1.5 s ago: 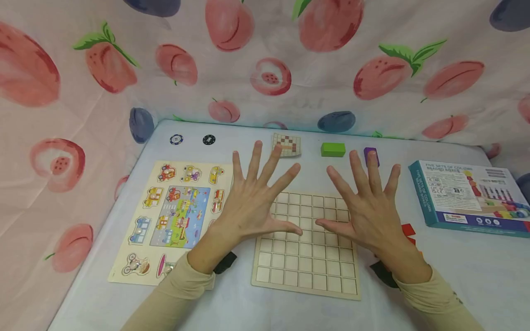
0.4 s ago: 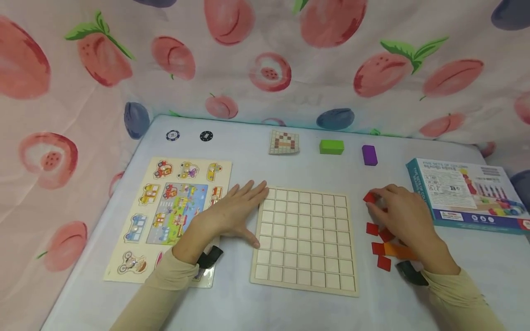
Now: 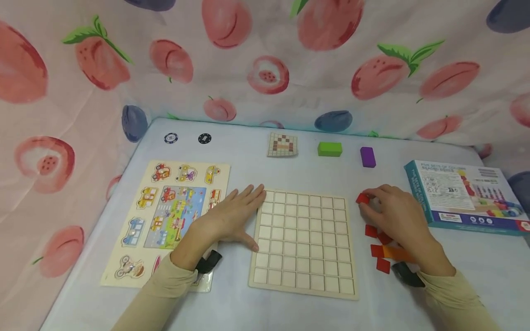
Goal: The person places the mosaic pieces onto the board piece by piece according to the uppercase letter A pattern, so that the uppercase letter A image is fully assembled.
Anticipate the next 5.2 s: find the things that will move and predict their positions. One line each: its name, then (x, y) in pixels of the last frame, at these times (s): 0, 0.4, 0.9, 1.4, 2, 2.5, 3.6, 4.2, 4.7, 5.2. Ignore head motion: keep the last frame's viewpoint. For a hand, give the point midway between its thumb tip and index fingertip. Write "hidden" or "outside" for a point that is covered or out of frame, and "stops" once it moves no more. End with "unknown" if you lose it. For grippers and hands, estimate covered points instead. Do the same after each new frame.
red square tile: (362, 199) (332, 197) (311, 199) stops
red square tile: hidden hidden (388, 215) (388, 215) (388, 215) (385, 214) (381, 210) (350, 202) (325, 204) (322, 206)
wooden grid board: (303, 241) (303, 241) (303, 241) (307, 239) (310, 236) stops
right hand: (362, 201) (334, 198) (312, 200) (307, 199) (310, 198) (358, 206) (379, 216) (351, 205) (326, 204) (323, 207)

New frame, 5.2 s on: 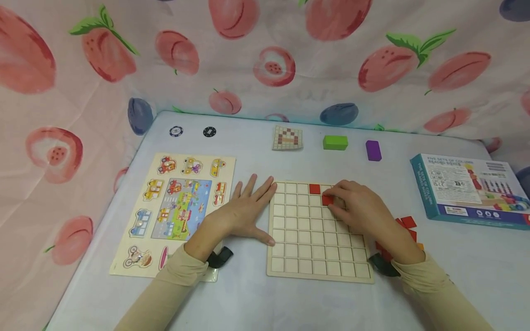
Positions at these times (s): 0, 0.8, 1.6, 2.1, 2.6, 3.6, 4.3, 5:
red square tile: hidden hidden (377, 222) (370, 218) (346, 212) (341, 213) stops
right hand: (329, 200) (345, 204) (375, 226) (370, 221) (347, 214) (368, 219) (395, 229) (391, 227)

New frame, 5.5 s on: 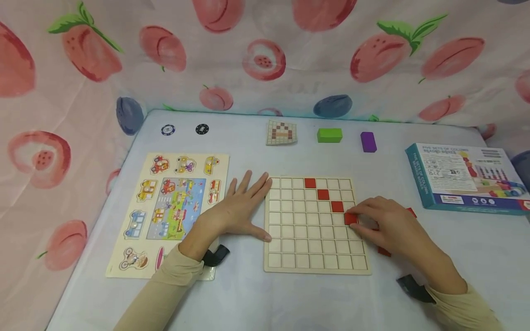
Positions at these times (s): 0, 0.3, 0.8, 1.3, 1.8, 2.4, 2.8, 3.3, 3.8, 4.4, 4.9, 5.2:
red square tile: (350, 219) (341, 219) stops
red square tile: (412, 212) (412, 212) (412, 212) (409, 213) (407, 213) (404, 211) (365, 222) (340, 231) stops
red square tile: (385, 222) (385, 222) (385, 222) (385, 222) (385, 222) (385, 222) hidden hidden hidden (383, 220) (369, 210) (334, 197)
right hand: (351, 220) (342, 221) (342, 222) (375, 220) (409, 217) (402, 214) (364, 223) (341, 236) (357, 228) (379, 221) (365, 212) (333, 199)

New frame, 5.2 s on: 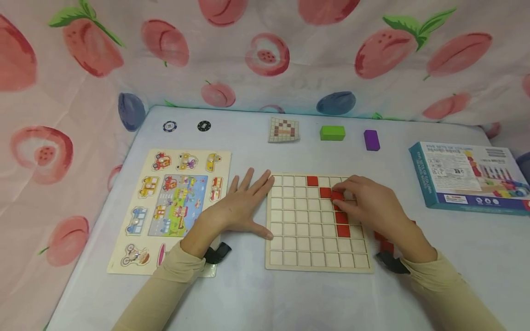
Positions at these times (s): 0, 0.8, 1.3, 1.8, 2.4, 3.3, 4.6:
red square tile: (336, 196) (300, 191) stops
red square tile: (410, 225) (410, 225) (409, 224) (408, 224) (406, 221) (306, 206) (289, 203)
right hand: (335, 198) (301, 196) (350, 200) (406, 223) (401, 223) (306, 208) (345, 223)

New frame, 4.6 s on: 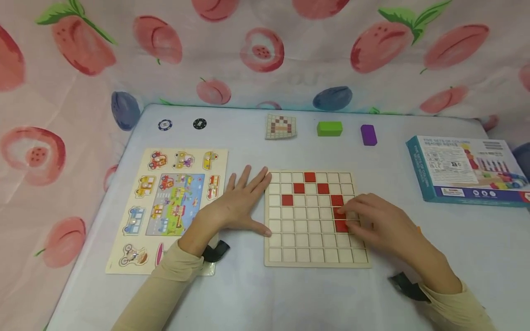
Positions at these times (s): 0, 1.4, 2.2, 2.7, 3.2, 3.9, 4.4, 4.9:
red square tile: hidden (371, 219) (289, 214) stops
red square tile: (385, 242) (385, 242) (385, 242) (385, 242) (386, 241) (387, 241) (382, 235) (313, 230)
right hand: (343, 219) (367, 221) (289, 213) (288, 217) (322, 225) (383, 243) (379, 240) (314, 231)

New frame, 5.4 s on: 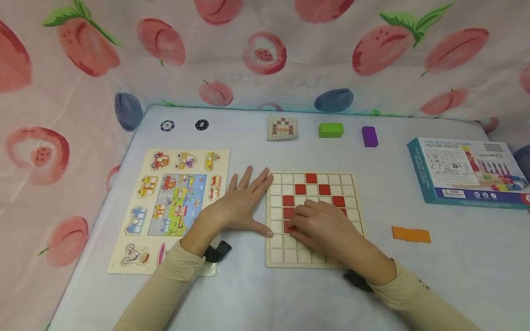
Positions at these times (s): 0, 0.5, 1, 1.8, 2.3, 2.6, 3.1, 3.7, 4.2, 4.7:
orange square tile: (399, 234) (399, 234) (399, 234) (370, 220) (305, 216) stops
orange square tile: (412, 234) (412, 234) (412, 234) (412, 234) (412, 234) (412, 234) (412, 234) (417, 236) (417, 236) (346, 218)
right hand: (290, 231) (322, 232) (388, 237) (368, 224) (306, 218) (303, 217) (338, 225) (406, 241) (416, 240) (344, 219)

